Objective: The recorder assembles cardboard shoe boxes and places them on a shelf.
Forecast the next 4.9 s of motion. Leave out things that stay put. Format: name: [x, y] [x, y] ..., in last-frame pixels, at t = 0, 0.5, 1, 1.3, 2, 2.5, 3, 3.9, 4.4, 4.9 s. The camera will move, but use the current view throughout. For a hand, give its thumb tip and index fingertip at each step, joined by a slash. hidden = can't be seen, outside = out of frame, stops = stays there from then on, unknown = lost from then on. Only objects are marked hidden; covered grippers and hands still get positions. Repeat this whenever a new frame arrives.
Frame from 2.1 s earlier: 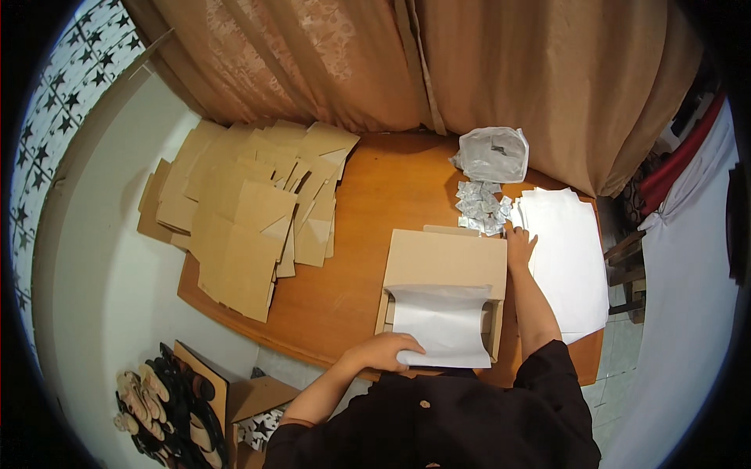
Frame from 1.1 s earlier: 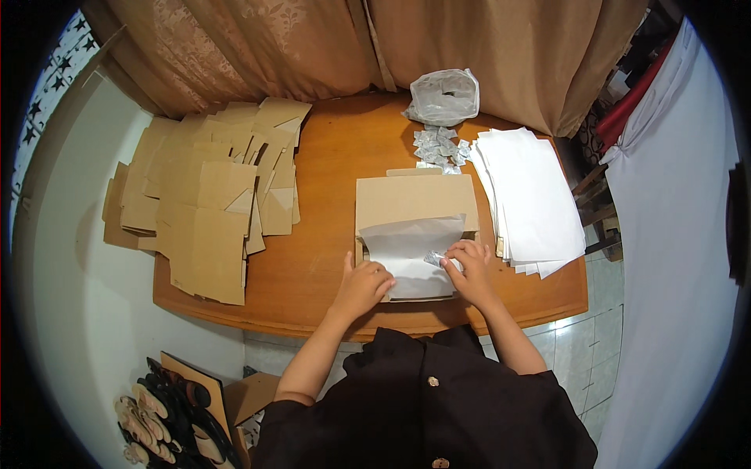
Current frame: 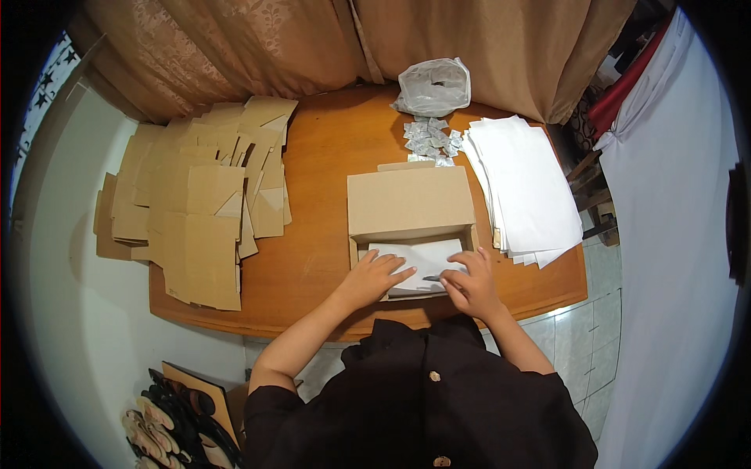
brown cardboard shoe box: [413, 232] [413, 232] [413, 232] [410, 240] [407, 248] [400, 245] [401, 249] [381, 254] [356, 299] [283, 447]
small silica gel packet: [432, 278] [421, 279] [410, 280] [410, 280] hidden hidden hidden hidden hidden hidden
left hand: [391, 280]/[414, 271] [388, 278]/[400, 266] [401, 298]/[397, 273] [367, 271]/[353, 246] [309, 244]/[328, 218] [349, 261]/[335, 237] [372, 289]/[363, 261] [370, 293]/[358, 274] [335, 356]/[328, 329] outside
right hand: [448, 282]/[449, 278] [442, 283]/[442, 279] [429, 270]/[432, 270] [450, 271]/[448, 255] [492, 237]/[495, 209] [432, 277]/[441, 241] [438, 279]/[437, 259] [419, 288]/[422, 265] [400, 371]/[408, 320] outside/[344, 460]

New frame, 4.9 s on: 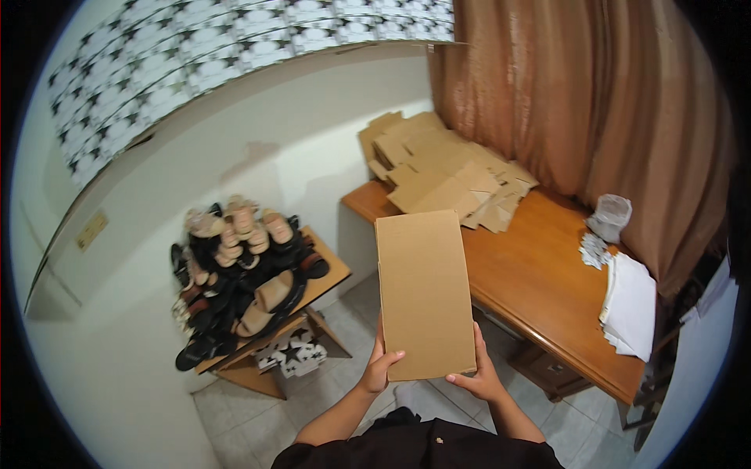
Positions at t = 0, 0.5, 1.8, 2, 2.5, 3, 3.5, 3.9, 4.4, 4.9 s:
brown cardboard shoe box: [425, 295] [173, 321] [48, 221] [53, 204] [71, 188] [67, 192] [67, 192] [67, 192] hidden hidden
left hand: [401, 355]/[389, 315] [178, 408]/[155, 357] [31, 229]/[38, 207] [36, 204]/[38, 193] [56, 188]/[56, 181] [58, 194]/[52, 189] [132, 303]/[125, 288] [229, 304]/[228, 291] [358, 295]/[361, 283] [414, 247]/[418, 226]
right hand: [444, 380]/[475, 322] [222, 408]/[223, 336] [51, 206]/[54, 180] [57, 185]/[60, 163] [69, 190]/[68, 177] [76, 199]/[73, 187] [189, 276]/[185, 267] [280, 280]/[279, 272] [394, 293]/[402, 280] [431, 282]/[437, 261]

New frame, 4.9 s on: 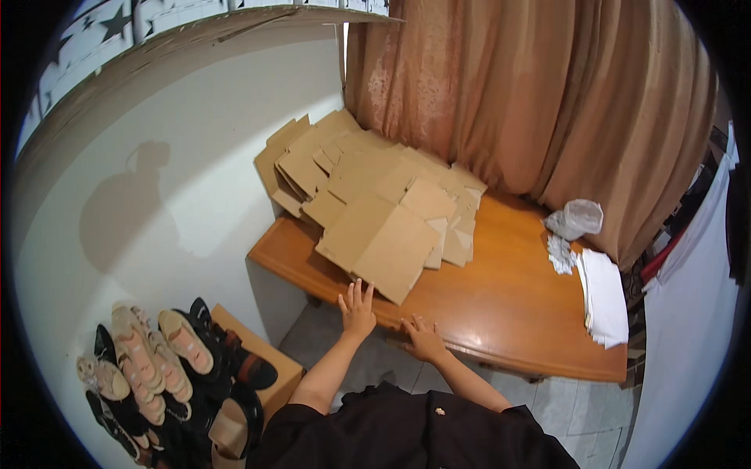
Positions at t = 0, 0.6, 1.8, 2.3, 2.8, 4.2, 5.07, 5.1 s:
brown cardboard shoe box: [387, 238] [395, 199] [507, 274] [501, 297] [506, 288] [508, 284] [500, 297] [501, 296]
left hand: [369, 311]/[369, 285] [382, 235]/[383, 226] [472, 245]/[472, 257] [476, 246]/[477, 251] [480, 255]/[470, 247] [475, 251]/[485, 245] [469, 285]/[454, 260] [467, 283]/[452, 260]
right hand: [406, 348]/[405, 321] [439, 273]/[450, 259] [567, 288]/[551, 283] [543, 313]/[535, 312] [542, 292]/[554, 278] [529, 308]/[546, 289] [543, 308]/[545, 301] [545, 309]/[546, 301]

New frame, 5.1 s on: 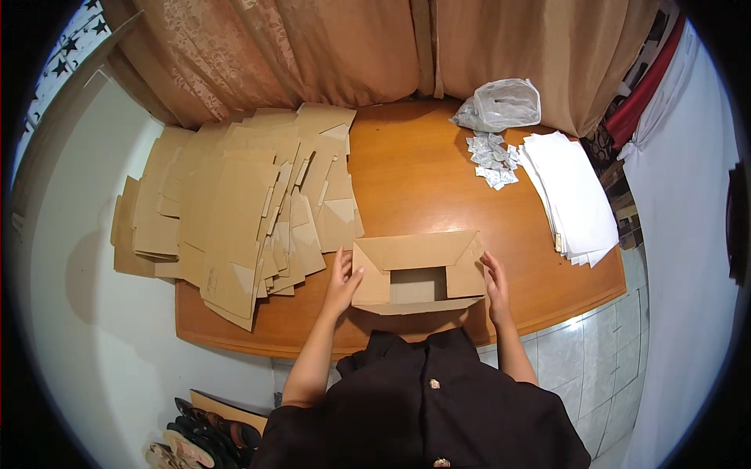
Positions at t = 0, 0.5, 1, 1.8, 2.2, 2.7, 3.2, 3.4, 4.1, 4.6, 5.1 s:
brown cardboard shoe box: [418, 274] [424, 270] [420, 265] [390, 237] [404, 241] [419, 251] [412, 259] [419, 243] [422, 227] [444, 220] [439, 224]
left hand: [367, 273]/[340, 246] [373, 279]/[357, 252] [380, 282]/[356, 252] [354, 261]/[325, 230] [428, 267]/[410, 235] [438, 301]/[463, 290] [435, 288]/[437, 256] [436, 250]/[430, 214] [365, 278]/[363, 271] [406, 287]/[401, 284] [455, 286]/[457, 278]
right hand: [484, 279]/[487, 254] [454, 304]/[479, 262] [470, 281]/[483, 258] [457, 274]/[456, 257] [488, 259]/[468, 257] [500, 249]/[512, 229] [491, 255]/[492, 222] [511, 241]/[525, 217] [461, 277]/[469, 259] [460, 301]/[465, 288] [566, 257]/[568, 253]

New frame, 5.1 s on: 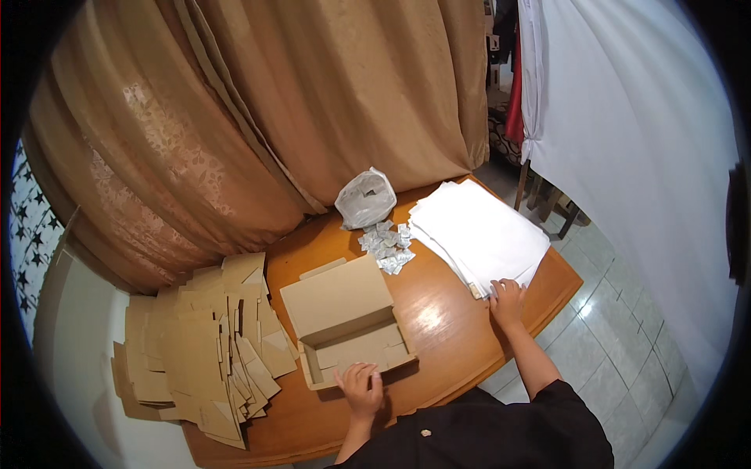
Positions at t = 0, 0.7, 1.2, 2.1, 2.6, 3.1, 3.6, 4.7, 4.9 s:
white tissue paper sheet: [483, 236] [459, 288] [371, 280] [336, 349] [315, 315] [321, 373] [332, 360] [363, 340] [374, 355]
left hand: [376, 375]/[375, 368] [444, 299]/[445, 295] [310, 281]/[316, 278] [247, 300]/[251, 298] [317, 326]/[319, 290] [355, 328]/[346, 304] [292, 342]/[290, 338] [374, 352]/[383, 336] [379, 353]/[388, 339]
right hand: [494, 295]/[494, 290] [490, 310]/[491, 301] [434, 309]/[457, 270] [376, 297]/[387, 277] [361, 312]/[347, 293] [362, 312]/[366, 290] [366, 335]/[375, 314] [393, 308]/[397, 292] [409, 295]/[412, 282]

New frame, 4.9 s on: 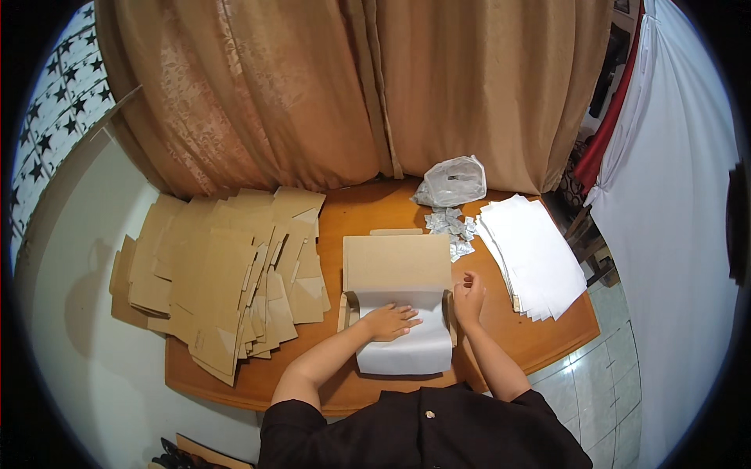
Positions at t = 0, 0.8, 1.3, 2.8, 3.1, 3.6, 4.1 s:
white tissue paper sheet: [404, 332] [402, 330] [403, 331] [396, 317] stops
left hand: [408, 331]/[420, 322] [393, 333]/[396, 323] [368, 370]/[377, 344] [377, 294]/[381, 290] [374, 293]/[377, 289] [376, 294]/[376, 287] [379, 299]/[383, 288]
right hand: [459, 286]/[466, 275] [458, 259]/[463, 247] [467, 257]/[471, 255] [429, 324]/[433, 321] [428, 312]/[429, 311] [448, 292]/[445, 293] [447, 298]/[447, 302]

